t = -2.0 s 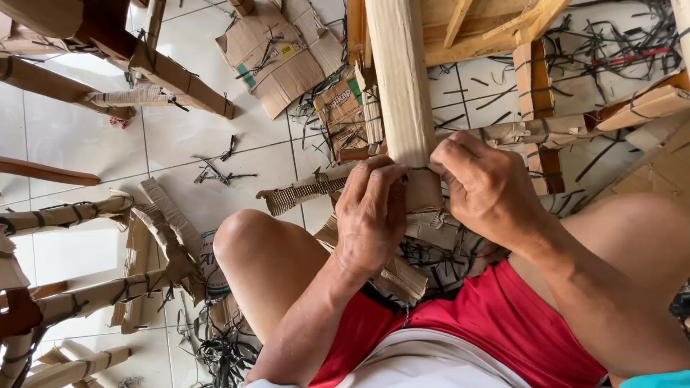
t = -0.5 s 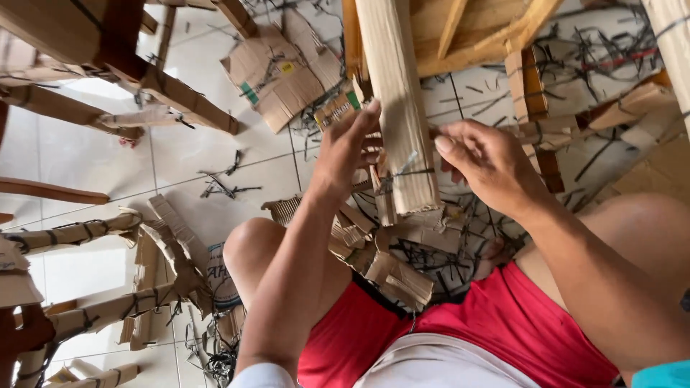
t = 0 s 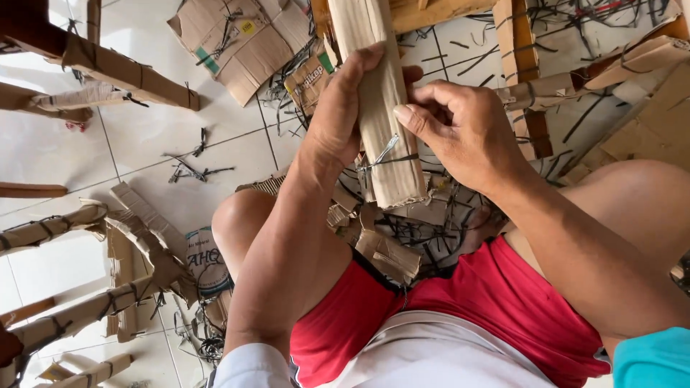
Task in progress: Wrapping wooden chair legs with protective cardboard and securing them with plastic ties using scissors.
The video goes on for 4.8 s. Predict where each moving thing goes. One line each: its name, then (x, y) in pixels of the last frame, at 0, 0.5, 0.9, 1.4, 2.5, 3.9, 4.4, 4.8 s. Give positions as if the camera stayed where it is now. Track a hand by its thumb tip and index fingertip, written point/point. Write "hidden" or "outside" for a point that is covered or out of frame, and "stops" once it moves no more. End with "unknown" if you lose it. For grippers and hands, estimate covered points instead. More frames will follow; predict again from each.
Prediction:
long black plastic tie: hidden hidden hidden hidden (541, 55) (334, 79) (388, 79) (398, 79)
left hand: (372, 57)/(397, 48) (405, 70)/(405, 63) (394, 73)/(393, 62) (394, 69)/(395, 62) (323, 38)/(375, 49) (311, 64)/(293, 56) (308, 57)/(297, 36) (271, 67)/(265, 64)
right hand: (400, 118)/(407, 116) (432, 178)/(446, 191) (438, 163)/(427, 144) (435, 174)/(431, 173) (542, 56)/(537, 48) (396, 83)/(377, 86) (390, 85)/(378, 93) (421, 75)/(417, 84)

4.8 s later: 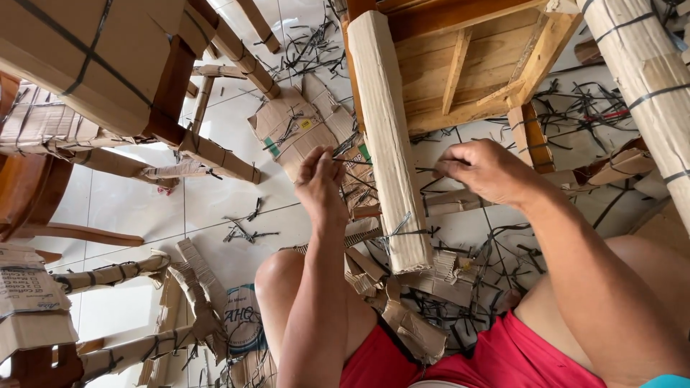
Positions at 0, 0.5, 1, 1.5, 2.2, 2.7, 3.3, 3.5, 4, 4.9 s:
long black plastic tie: (423, 169) (422, 171) (528, 156) (549, 150) (554, 158) (567, 160) (419, 192) (418, 189) (414, 195) (435, 171)
left hand: (324, 154)/(319, 151) (335, 169)/(320, 139) (355, 174)/(359, 203) (376, 182)/(379, 185) (355, 160)/(366, 167) (373, 176)/(374, 175) (387, 184)/(394, 193) (383, 178)/(392, 189) (378, 170)/(387, 186) (353, 150)/(366, 180)
right hand: (441, 169)/(438, 174) (437, 164)/(438, 178) (548, 103)/(548, 116) (598, 89)/(586, 102) (595, 100)/(587, 113) (643, 89)/(630, 103) (420, 195)/(415, 157) (423, 196)/(413, 181) (426, 194)/(411, 192) (475, 155)/(474, 137)

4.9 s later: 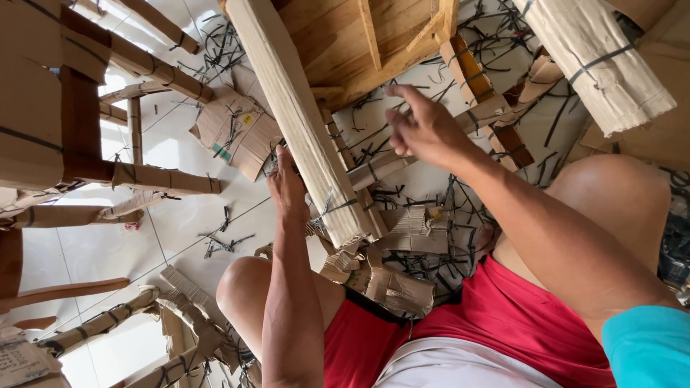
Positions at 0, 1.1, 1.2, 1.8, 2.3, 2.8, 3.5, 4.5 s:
long black plastic tie: (361, 140) (341, 144) (343, 144) (364, 135) (351, 126) (351, 128) (314, 154) (326, 112)
left hand: (277, 144)/(301, 169) (361, 202)/(328, 153) (361, 198)/(330, 158) (342, 198)/(324, 164) (309, 144)/(331, 156) (279, 138)/(296, 135) (303, 144)/(315, 148) (338, 129)/(342, 128)
right hand: (389, 113)/(386, 94) (343, 140)/(341, 157) (346, 139)/(340, 155) (383, 64)/(388, 64) (361, 101)/(358, 108) (378, 99)/(373, 99) (350, 149)/(332, 154) (323, 94)/(328, 101)

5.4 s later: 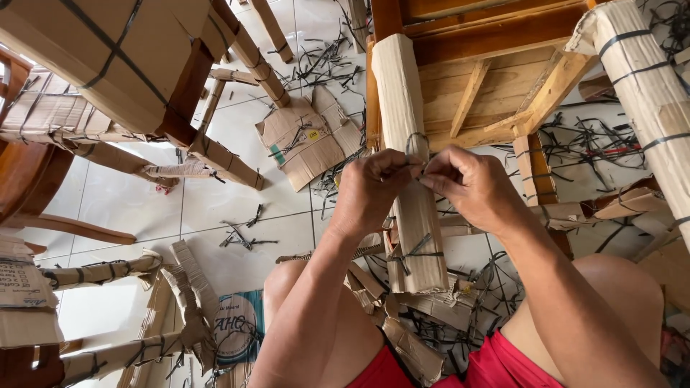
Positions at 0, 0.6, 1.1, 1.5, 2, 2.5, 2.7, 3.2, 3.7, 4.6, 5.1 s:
long black plastic tie: (418, 162) (417, 159) (421, 163) (418, 170) (421, 164) (422, 169) (422, 174) (423, 180) (420, 174) (425, 184) (426, 187)
left hand: (415, 173)/(417, 167) (416, 173)/(413, 176) (418, 181)/(417, 177) (415, 166)/(410, 174) (428, 178)/(419, 180) (426, 186)/(416, 194) (423, 187)/(413, 195) (421, 183)/(413, 191) (420, 177)/(416, 193) (406, 141)/(414, 169) (430, 150)/(429, 175)
right hand: (425, 182)/(427, 178) (430, 164)/(428, 161) (435, 162)/(434, 162) (442, 177)/(438, 183) (423, 177)/(434, 167) (437, 171)/(429, 168) (437, 183)/(435, 176) (446, 187)/(447, 191) (436, 194)/(431, 197) (464, 163)/(461, 176) (454, 176)/(448, 185)

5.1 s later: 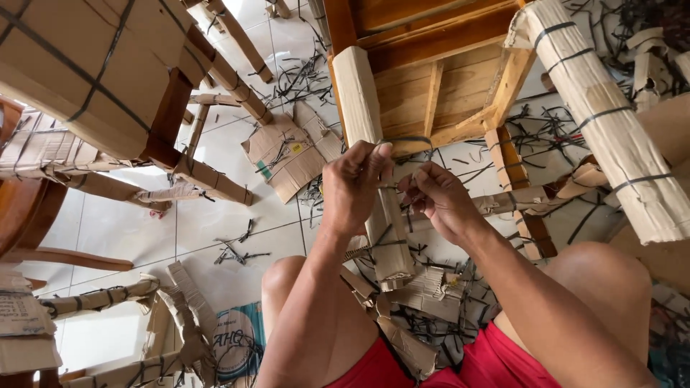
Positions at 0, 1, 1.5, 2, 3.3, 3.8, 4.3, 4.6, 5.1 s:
red-handled scissors: hidden hidden (645, 312) (645, 312) (645, 312) (646, 304) (615, 316) (595, 349) (497, 346)
long black plastic tie: (392, 183) (388, 190) (395, 187) (386, 185) (381, 192) (384, 186) (385, 190) (379, 193) (377, 190)
left hand: (385, 147)/(388, 170) (375, 199)/(371, 187) (376, 187)/(373, 188) (373, 184)/(369, 190) (362, 192)/(364, 193) (362, 182)/(358, 184) (365, 186)/(364, 185) stops
right hand: (421, 171)/(417, 181) (438, 211)/(434, 205) (435, 225)/(430, 221) (452, 225)/(446, 223) (638, 312)/(663, 323) (632, 329)/(636, 325) (608, 314)/(598, 320) (615, 340)/(593, 339) (554, 342)/(490, 302)

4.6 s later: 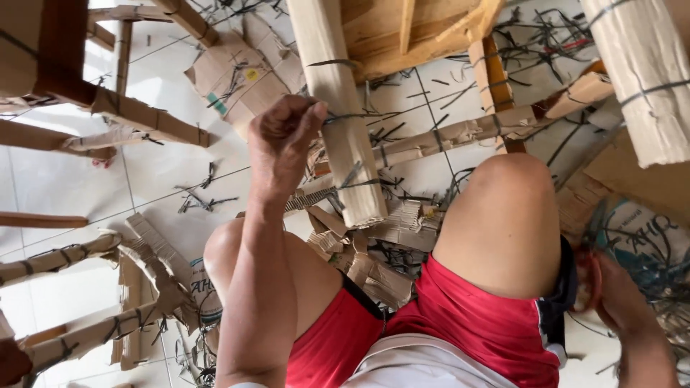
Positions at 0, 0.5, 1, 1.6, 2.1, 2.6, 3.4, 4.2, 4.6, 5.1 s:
red-handled scissors: (588, 267) (483, 281) (374, 187) (373, 180) (366, 176) (397, 120) (383, 133) (386, 140) (398, 138) (415, 136)
long black plastic tie: (344, 117) (341, 114) (333, 114) (332, 115) (330, 114) (326, 114) (341, 119) hidden hidden hidden
loose black plastic strand: hidden hidden (445, 268) (430, 270) (494, 206) (433, 107) (417, 120) (449, 134) hidden hidden
left hand: (323, 112)/(324, 115) (325, 108)/(324, 116) (321, 106)/(320, 112) (323, 109)/(320, 115) (326, 113)/(322, 116) (299, 101)/(304, 113) (317, 101)/(315, 87) (401, 112)/(384, 133) (403, 112)/(385, 135) (385, 107)/(398, 94)
right hand: (592, 255)/(571, 256) (544, 265)/(473, 230) (412, 156)/(368, 188) (409, 148)/(366, 179) (391, 152)/(365, 176) (456, 130)/(460, 114) (438, 145)/(442, 142) (490, 156)/(478, 141) (524, 123)/(515, 99) (450, 143)/(437, 127)

